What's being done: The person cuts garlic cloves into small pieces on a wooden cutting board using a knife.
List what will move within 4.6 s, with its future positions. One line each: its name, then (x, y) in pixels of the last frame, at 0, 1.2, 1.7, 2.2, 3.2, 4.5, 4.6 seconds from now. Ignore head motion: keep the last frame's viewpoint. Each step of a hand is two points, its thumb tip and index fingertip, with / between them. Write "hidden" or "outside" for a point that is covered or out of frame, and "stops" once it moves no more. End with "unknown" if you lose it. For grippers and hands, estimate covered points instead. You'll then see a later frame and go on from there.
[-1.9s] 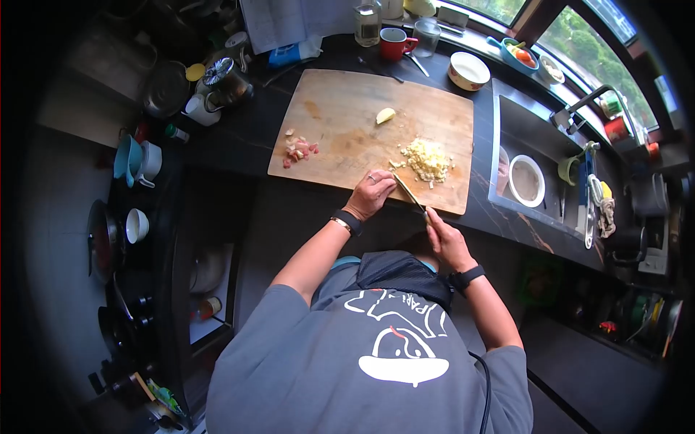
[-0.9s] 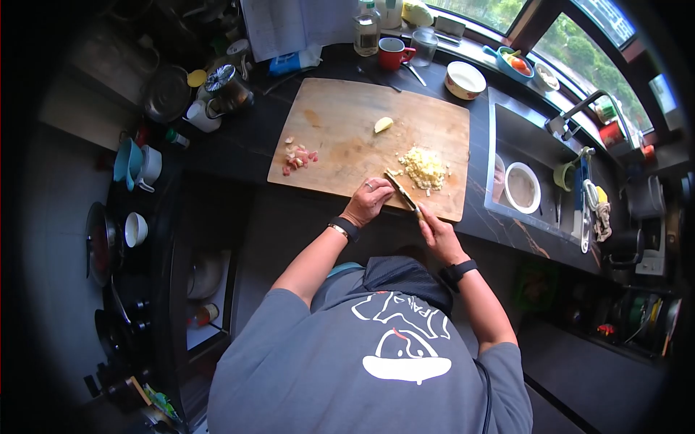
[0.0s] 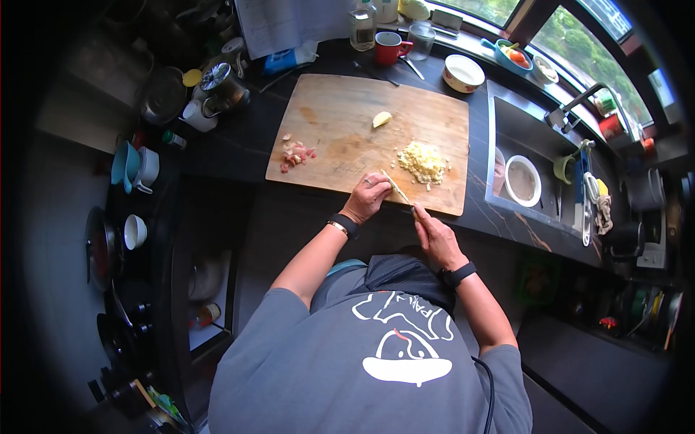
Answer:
kitchen knife with wooden handle: (407, 200) (406, 198) (400, 192) (409, 199) (421, 181) (441, 188) (439, 189)
left hand: (390, 189)/(389, 187) (389, 189)/(389, 186) (389, 190)/(389, 187) (387, 191)/(388, 188) (387, 190)/(386, 187) (395, 180)/(407, 146) (406, 190)/(429, 166)
right hand: (419, 226)/(416, 203) (414, 223)/(414, 200) (409, 218)/(409, 196) (418, 222)/(417, 200) (425, 206)/(428, 185) (449, 210)/(451, 190) (445, 212)/(450, 192)

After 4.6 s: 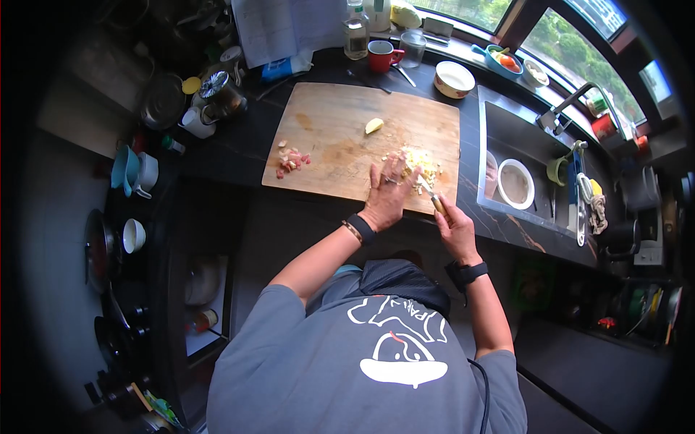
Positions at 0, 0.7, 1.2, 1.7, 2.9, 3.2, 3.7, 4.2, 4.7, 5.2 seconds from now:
kitchen knife with wooden handle: (430, 192) (436, 199) (428, 195) (411, 196) (399, 204) stops
left hand: (398, 194)/(419, 169) (399, 187)/(415, 162) (389, 180)/(388, 175) (377, 196)/(379, 190) stops
right hand: (436, 214)/(440, 195) (446, 220)/(448, 203) (437, 217)/(440, 204) (421, 218)/(421, 205) (409, 230)/(406, 205) stops

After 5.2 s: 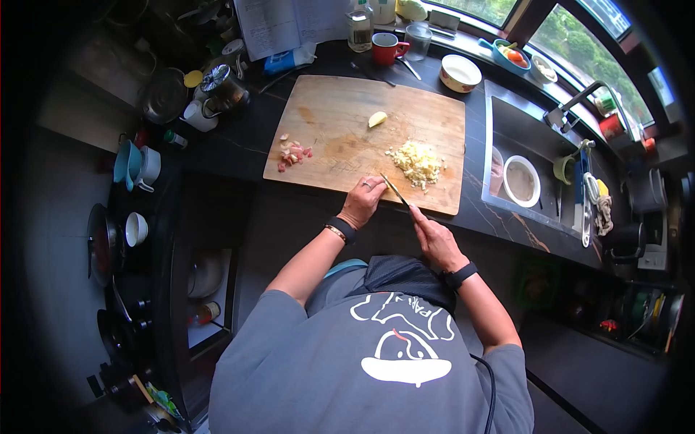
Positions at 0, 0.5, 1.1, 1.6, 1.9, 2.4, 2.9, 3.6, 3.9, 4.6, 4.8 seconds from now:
kitchen knife with wooden handle: (405, 202) (401, 200) (404, 202) (411, 204) (404, 201) (397, 197) (423, 193) (461, 203) (443, 212) (424, 191) (409, 198)
small pale garlic piece: (384, 181) (383, 181) (383, 182) (382, 182) (382, 181) (381, 182) (401, 168) hidden hidden hidden hidden
left hand: (383, 190)/(385, 185) (382, 190)/(384, 185) (382, 191)/(384, 185) (381, 192)/(382, 186) (381, 192)/(382, 187) (380, 192)/(382, 186) (397, 172)/(398, 168) (415, 143)/(404, 129) (393, 154)/(391, 152) (381, 122)/(375, 114) (375, 123)/(372, 117)
right hand: (416, 227)/(411, 204) (412, 223)/(407, 202) (413, 228)/(409, 204) (419, 225)/(416, 202) (417, 225)/(412, 204) (409, 222)/(402, 201) (430, 215)/(431, 194) (474, 229)/(479, 211) (455, 230)/(457, 216) (434, 209)/(436, 206) (422, 212)/(425, 207)

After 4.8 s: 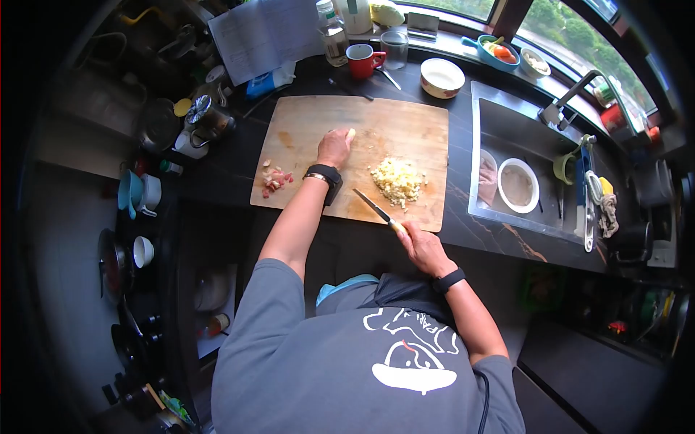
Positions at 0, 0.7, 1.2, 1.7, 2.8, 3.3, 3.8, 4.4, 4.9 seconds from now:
pale yellow garlic wedge: (351, 135) (339, 135) (337, 138) (362, 201) stops
pale half-moon garlic slice: (351, 133) (340, 137) (353, 151) stops
left hand: (353, 142)/(350, 135) (344, 141)/(338, 133) (338, 141)/(332, 138) (368, 205)/(362, 199) (356, 212)/(360, 204) stops
right hand: (400, 233)/(405, 226) (394, 231)/(399, 221) (392, 226)/(398, 220) (393, 225)/(399, 219) (394, 244)/(387, 221) (402, 244)/(394, 223) (395, 245)/(387, 221) (406, 254)/(399, 232) (392, 245)/(386, 223)

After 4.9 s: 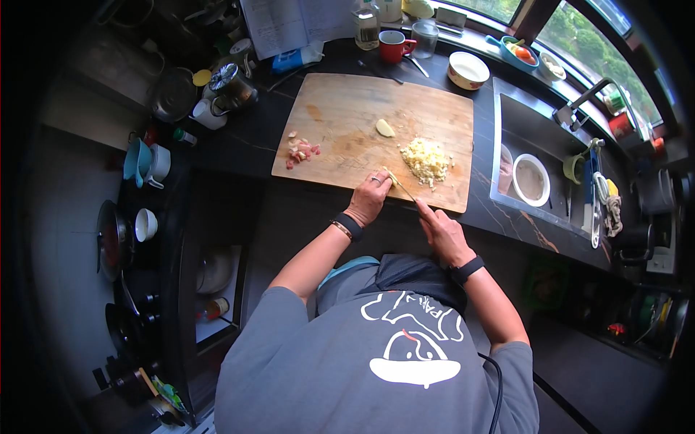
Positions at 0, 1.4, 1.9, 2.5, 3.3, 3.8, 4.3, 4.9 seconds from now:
kitchen knife with wooden handle: (413, 199) (407, 195) (419, 204) (404, 192) (409, 198) (405, 193) (430, 218) (409, 198)
right hand: (421, 222)/(418, 199) (418, 220)/(413, 196) (429, 229)/(426, 204) (413, 215)/(410, 192) (420, 222)/(416, 199) (415, 217)/(410, 194) (445, 244)/(438, 222) (419, 219)/(415, 197)

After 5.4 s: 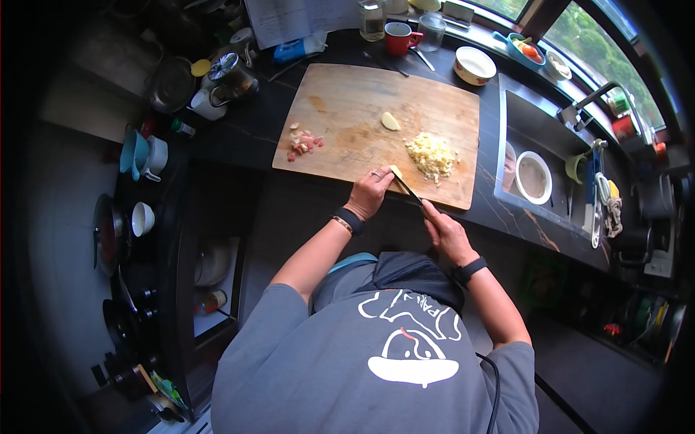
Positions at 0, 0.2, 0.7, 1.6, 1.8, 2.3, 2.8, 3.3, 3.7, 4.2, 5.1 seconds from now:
kitchen knife with wooden handle: (419, 201) (434, 214) (448, 192) (465, 185) (462, 190) (444, 185) (457, 179) (452, 192) (431, 190) stops
left hand: (386, 180)/(392, 174) (390, 178)/(392, 174) (403, 169)/(399, 151) (462, 184)/(454, 150) (444, 153)/(430, 125) (393, 178)/(400, 167) (406, 164)/(405, 159) (395, 159)/(392, 159) (400, 177)/(397, 170) (397, 173)/(395, 167) (406, 177)/(406, 173)
right hand: (430, 224)/(425, 200) (446, 239)/(441, 215) (462, 216)/(460, 194) (481, 198)/(477, 185) (481, 200)/(477, 189) (455, 205)/(456, 192) (464, 200)/(466, 188) (460, 212)/(462, 200) (441, 210)/(444, 193) stops

